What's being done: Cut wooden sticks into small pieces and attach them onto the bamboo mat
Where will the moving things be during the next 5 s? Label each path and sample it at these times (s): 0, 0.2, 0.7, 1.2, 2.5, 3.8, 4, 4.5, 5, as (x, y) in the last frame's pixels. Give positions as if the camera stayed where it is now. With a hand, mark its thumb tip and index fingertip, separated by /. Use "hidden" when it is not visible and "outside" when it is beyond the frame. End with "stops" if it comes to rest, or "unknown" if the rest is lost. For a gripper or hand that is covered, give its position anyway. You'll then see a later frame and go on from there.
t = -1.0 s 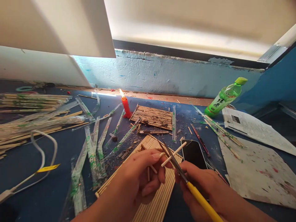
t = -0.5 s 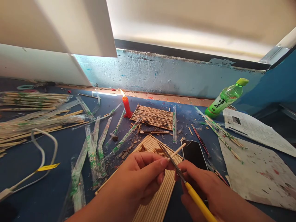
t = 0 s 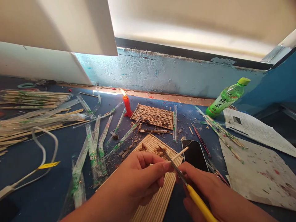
scissors with red and yellow handles: (187, 185) (187, 186) (185, 181) (185, 184) (209, 138) (222, 139) stops
thin wooden stick: (174, 158) (173, 158) (173, 156) (172, 157) (170, 146) (174, 159) (180, 157) (181, 165) (179, 174)
left hand: (176, 161)/(165, 178) (175, 162)/(165, 173) (171, 159)/(169, 181) (173, 161)/(169, 181) (172, 153)/(169, 166) (169, 165)/(167, 184) (167, 154)/(169, 169) (170, 155)/(173, 169) (177, 170)/(184, 208)

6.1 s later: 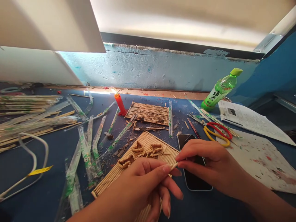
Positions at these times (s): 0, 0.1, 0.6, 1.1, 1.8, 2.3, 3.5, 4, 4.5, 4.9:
scissors with red and yellow handles: (213, 130) (213, 130) (213, 130) (213, 130) (193, 152) (170, 178) stops
thin wooden stick: (173, 167) (173, 167) (173, 168) (171, 160) (159, 143) (161, 143) (163, 149) (161, 150) (160, 153) (159, 154)
left hand: (173, 166)/(181, 179) (171, 165)/(181, 180) (170, 166)/(181, 196) (171, 161)/(177, 183) (155, 148)/(160, 167) (154, 150)/(159, 167) (159, 149)/(163, 165) (164, 151)/(164, 166) (166, 152)/(166, 167) (167, 153)/(165, 168)
right hand: (180, 165)/(178, 164) (179, 165)/(178, 166) (179, 165)/(178, 166) (203, 130)/(200, 125) unknown

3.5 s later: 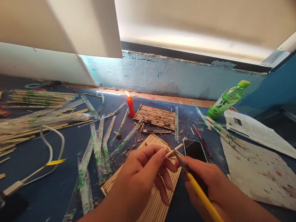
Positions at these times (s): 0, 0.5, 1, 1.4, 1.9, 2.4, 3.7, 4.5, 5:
scissors with red and yellow handles: (189, 175) (188, 174) (187, 176) (187, 176) (185, 175) (187, 178) hidden (223, 135) (223, 135)
thin wooden stick: (174, 150) (173, 151) (172, 154) (170, 155) (168, 153) (173, 154) hidden hidden hidden
left hand: (171, 151)/(174, 166) (176, 153)/(175, 167) (178, 154)/(177, 168) (178, 154)/(176, 169) (174, 158)/(174, 166) (164, 163)/(173, 161) (159, 158)/(162, 162) (162, 148)/(158, 154) (168, 159)/(166, 165)
right hand: (182, 192)/(167, 169) (176, 188)/(166, 165) (180, 192)/(164, 159) (180, 187)/(166, 163) (177, 196)/(165, 170) (183, 197)/(169, 178) (203, 148)/(199, 135) (199, 171)/(192, 137) (200, 150)/(194, 137)

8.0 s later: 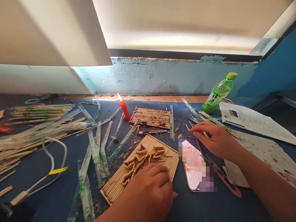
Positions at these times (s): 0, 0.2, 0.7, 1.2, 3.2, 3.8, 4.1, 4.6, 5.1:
translucent glue stick: hidden hidden hidden hidden (84, 97) (116, 123) (117, 121) (12, 71) (70, 99)
small cut wooden piece: hidden hidden hidden hidden hidden hidden hidden (172, 131) (184, 123)
left hand: (176, 191)/(177, 193) (175, 186)/(177, 191) (114, 134)/(117, 133) (95, 135)/(97, 134) (106, 111)/(98, 99) (128, 128)/(129, 124) (129, 126)/(130, 125) (29, 77)/(7, 68) (93, 100)/(78, 97)
right hand: (195, 133)/(190, 133) (199, 128)/(194, 128) (195, 131)/(191, 133) (194, 132)/(191, 134) (175, 158)/(166, 154) (171, 181)/(160, 180) (170, 178)/(170, 188) (175, 135)/(172, 135) (185, 123)/(184, 124)

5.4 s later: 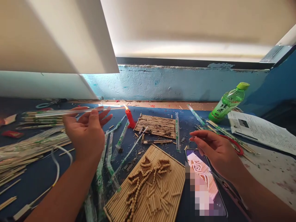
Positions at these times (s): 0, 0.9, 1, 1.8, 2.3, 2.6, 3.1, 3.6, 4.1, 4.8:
right hand: (194, 138)/(190, 136) (196, 136)/(197, 134) (195, 137)/(198, 136) (194, 139)/(194, 139) (176, 199)/(168, 196) (173, 197)/(166, 195) (174, 205)/(162, 200) (174, 217)/(156, 196) (176, 215)/(168, 215) (189, 153)/(191, 154)

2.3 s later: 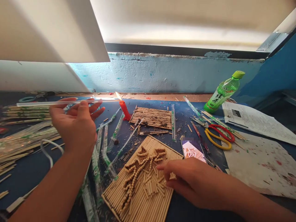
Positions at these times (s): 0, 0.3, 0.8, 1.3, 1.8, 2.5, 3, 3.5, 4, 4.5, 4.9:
small cut wooden piece: hidden hidden hidden hidden hidden (181, 139) (187, 130) (186, 132) (185, 131) (185, 134) (183, 134)
right hand: (171, 183)/(163, 181) (168, 182)/(162, 180) (169, 188)/(158, 184) (169, 198)/(152, 181) (171, 196)/(163, 196) (183, 140)/(186, 141) (189, 131)/(191, 131) (188, 132)/(190, 132) (188, 133)/(190, 133) (188, 134)/(190, 135) (185, 133)/(187, 134)

